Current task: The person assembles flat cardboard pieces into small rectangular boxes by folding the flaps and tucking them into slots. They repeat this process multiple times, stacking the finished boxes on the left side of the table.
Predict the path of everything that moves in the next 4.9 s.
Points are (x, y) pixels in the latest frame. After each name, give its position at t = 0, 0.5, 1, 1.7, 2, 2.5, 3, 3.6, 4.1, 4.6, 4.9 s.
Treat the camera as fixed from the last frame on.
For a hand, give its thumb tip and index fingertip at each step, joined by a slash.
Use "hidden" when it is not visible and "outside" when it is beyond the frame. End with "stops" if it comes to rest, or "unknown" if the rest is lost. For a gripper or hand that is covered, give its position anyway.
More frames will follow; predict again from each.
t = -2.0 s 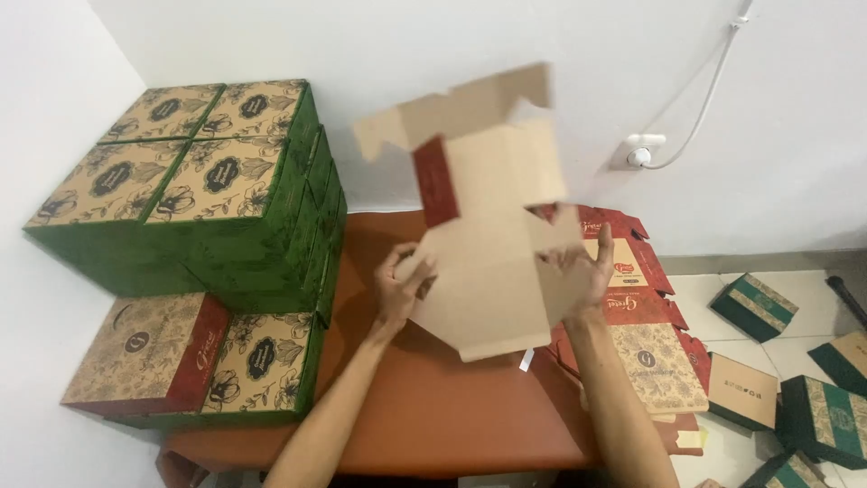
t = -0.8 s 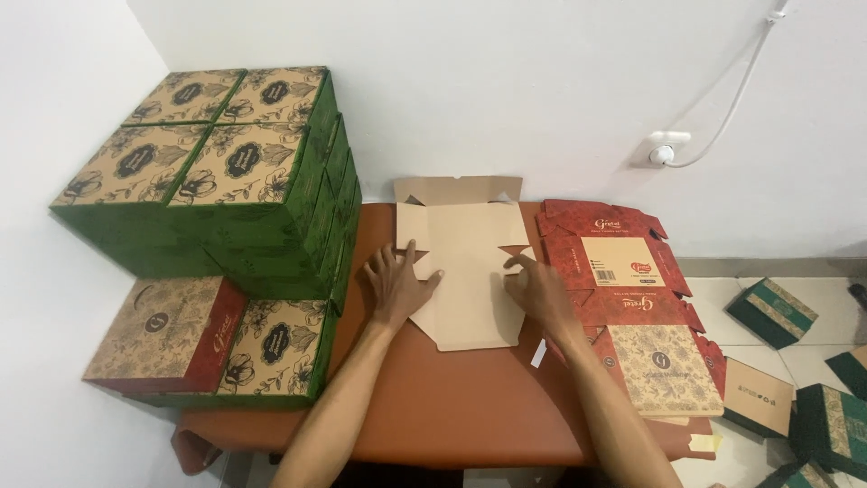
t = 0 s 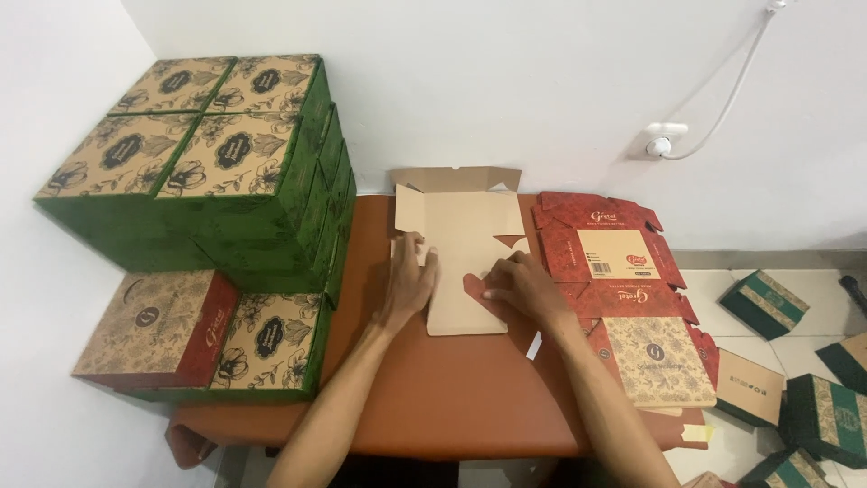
left hand: (433, 250)/(423, 242) (455, 295)/(467, 285) (432, 288)/(440, 273) (449, 324)/(441, 303) (453, 324)/(440, 303) (450, 283)/(436, 274) (434, 272)/(428, 230) (449, 280)/(454, 256) (451, 274)/(457, 241) (438, 262)/(446, 226) (431, 268)/(415, 262)
right hand: (487, 298)/(494, 281) (492, 310)/(487, 286) (508, 293)/(498, 266) (470, 325)/(472, 297) (470, 327)/(471, 298) (473, 280)/(498, 247) (475, 275)/(475, 237) (471, 277)/(464, 258) (469, 281)/(458, 263) (495, 264)/(501, 245) (497, 267)/(501, 250)

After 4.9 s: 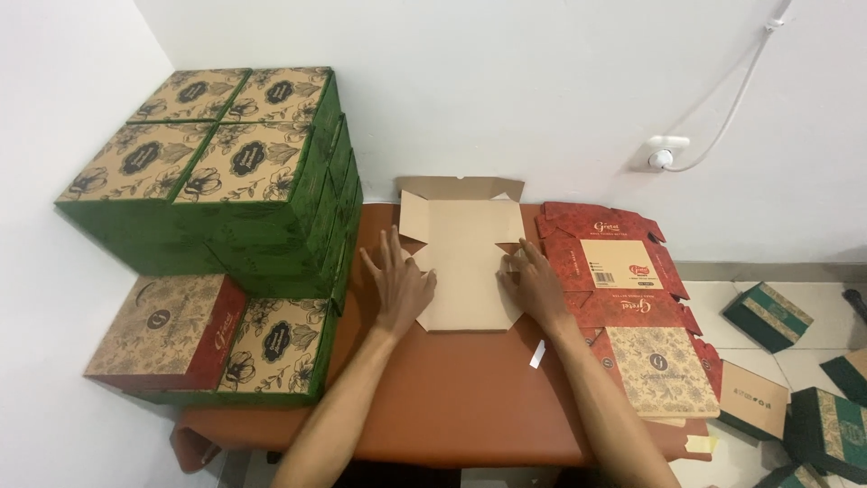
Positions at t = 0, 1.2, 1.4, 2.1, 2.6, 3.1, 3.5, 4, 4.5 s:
red and kraft folding cardboard box: (462, 252) (477, 251) (476, 253) (462, 274) (465, 266) (461, 260) (461, 264) (463, 261) (446, 278)
left hand: (435, 275)/(419, 269) (442, 258)/(405, 218) (439, 253)/(405, 221) (435, 286)/(406, 253) (429, 274)/(417, 246) (410, 292)/(425, 281) (444, 279)/(449, 264) (463, 282)/(450, 277) (456, 292)/(449, 266)
right hand: (500, 275)/(504, 259) (527, 243)/(531, 246) (526, 240)/(541, 231) (477, 287)/(502, 264) (493, 278)/(518, 221) (518, 279)/(495, 280) (494, 279)/(481, 268) (474, 284)/(471, 266) (469, 294)/(467, 269)

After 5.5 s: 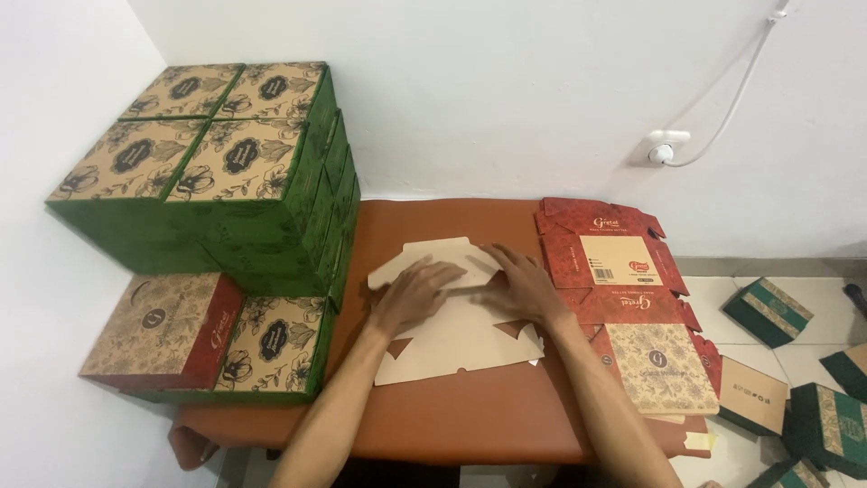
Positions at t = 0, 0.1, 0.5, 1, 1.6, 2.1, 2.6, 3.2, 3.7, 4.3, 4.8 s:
red and kraft folding cardboard box: (457, 309) (457, 307) (456, 297) (456, 289) (452, 285) (452, 284) (454, 285) (454, 284) (451, 283) (452, 281) (454, 271)
left hand: (445, 294)/(465, 274) (450, 284)/(466, 261) (472, 324)/(476, 297) (478, 317)/(476, 287) (414, 261)/(409, 265) (416, 247)/(404, 244) (431, 285)/(437, 269) (469, 316)/(455, 277) (398, 285)/(405, 269) (454, 390)/(458, 324) (459, 333)/(456, 319)
right hand: (478, 299)/(478, 244) (493, 281)/(493, 235) (508, 258)/(525, 254) (481, 270)/(482, 258) (463, 291)/(472, 282) (463, 290)/(470, 277) (462, 290)/(460, 287) (469, 305)/(464, 278) (472, 293)/(477, 281) (466, 301)/(461, 283) (499, 265)/(504, 277)

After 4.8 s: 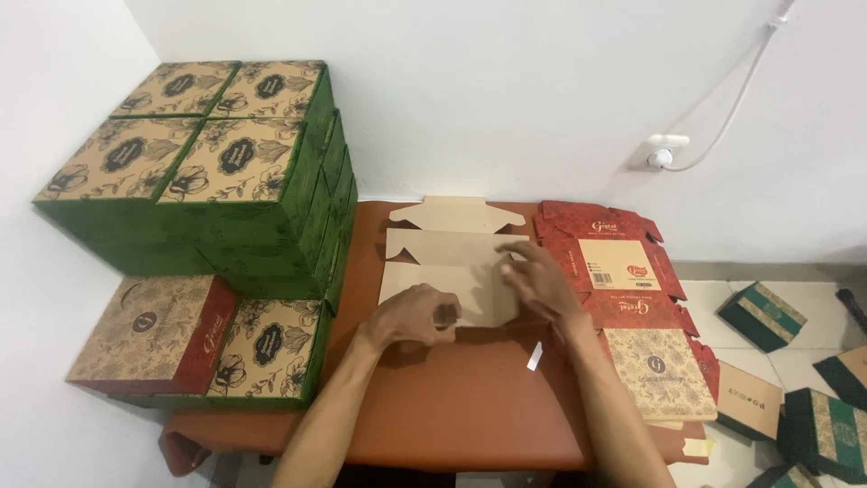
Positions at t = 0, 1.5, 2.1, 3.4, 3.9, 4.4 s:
left hand: (459, 337)/(456, 322) (451, 326)/(450, 294) (465, 317)/(466, 304) (448, 336)/(463, 302) (471, 350)/(473, 339) (470, 369)/(474, 344)
right hand: (500, 269)/(504, 280) (480, 334)/(481, 292) (494, 298)/(494, 262) (491, 326)/(487, 322) (486, 334)/(483, 317) (519, 250)/(542, 227)

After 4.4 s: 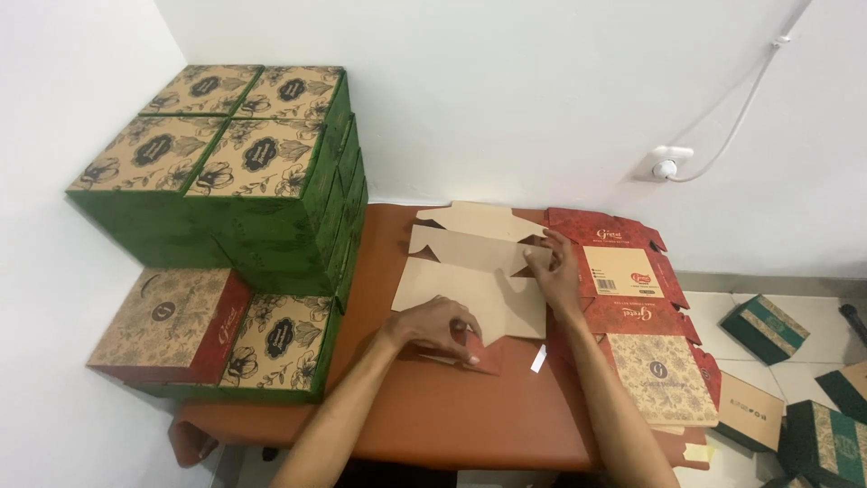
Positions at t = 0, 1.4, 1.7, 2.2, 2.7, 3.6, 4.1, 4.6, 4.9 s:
red and kraft folding cardboard box: (473, 282) (526, 266) (521, 267) (522, 267) (524, 269) (500, 258) stops
left hand: (473, 367)/(478, 343) (455, 294)/(460, 284) (460, 292)/(469, 277) (463, 297)/(467, 283) (457, 279)/(458, 274) (452, 282)/(453, 272) (450, 283)/(451, 278) (461, 289)/(461, 284) (461, 290)/(463, 285)
right hand: (522, 253)/(545, 230) (495, 279)/(492, 273) (479, 282)/(474, 281) (474, 291)/(471, 289) (487, 283)/(480, 280) (503, 321)/(499, 268) (505, 278)/(506, 269) (488, 277)/(486, 271) (487, 286)/(492, 280)

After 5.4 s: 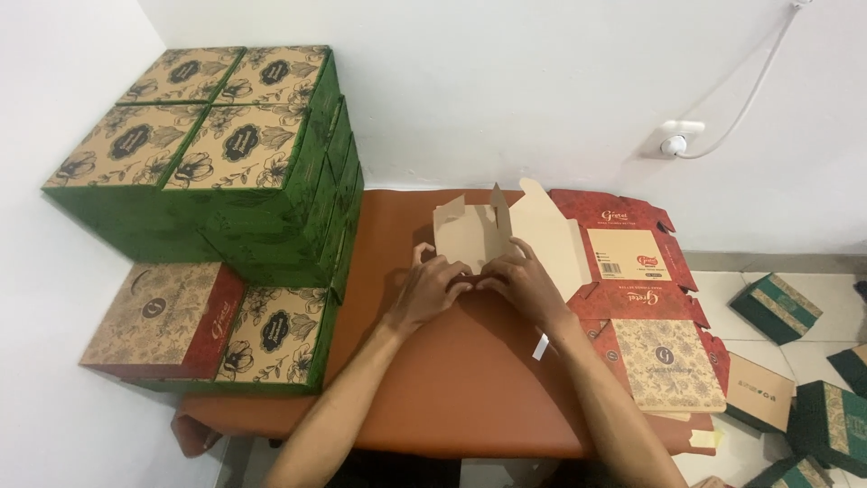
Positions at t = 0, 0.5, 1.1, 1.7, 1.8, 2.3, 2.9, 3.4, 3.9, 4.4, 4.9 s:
red and kraft folding cardboard box: (501, 243) (481, 242) (456, 271) (452, 246) (452, 244) (442, 239) (444, 242) (456, 239) stops
left hand: (466, 286)/(466, 276) (476, 279)/(471, 268) (443, 261)/(441, 252) (447, 272)/(439, 251) (459, 302)/(457, 265) (453, 262)/(451, 261) (464, 269)/(462, 258) (433, 264)/(453, 261) (444, 262)/(439, 255) (452, 269)/(454, 263) (451, 279)/(469, 262)
right hand: (480, 283)/(483, 278) (483, 272)/(493, 276) (508, 263)/(505, 250) (505, 273)/(493, 279) (514, 265)/(501, 274) (484, 277)/(489, 269) (477, 271)/(481, 260) (490, 266)/(500, 255) (487, 273)/(491, 262) (478, 277)/(484, 265) (475, 276)/(474, 264)

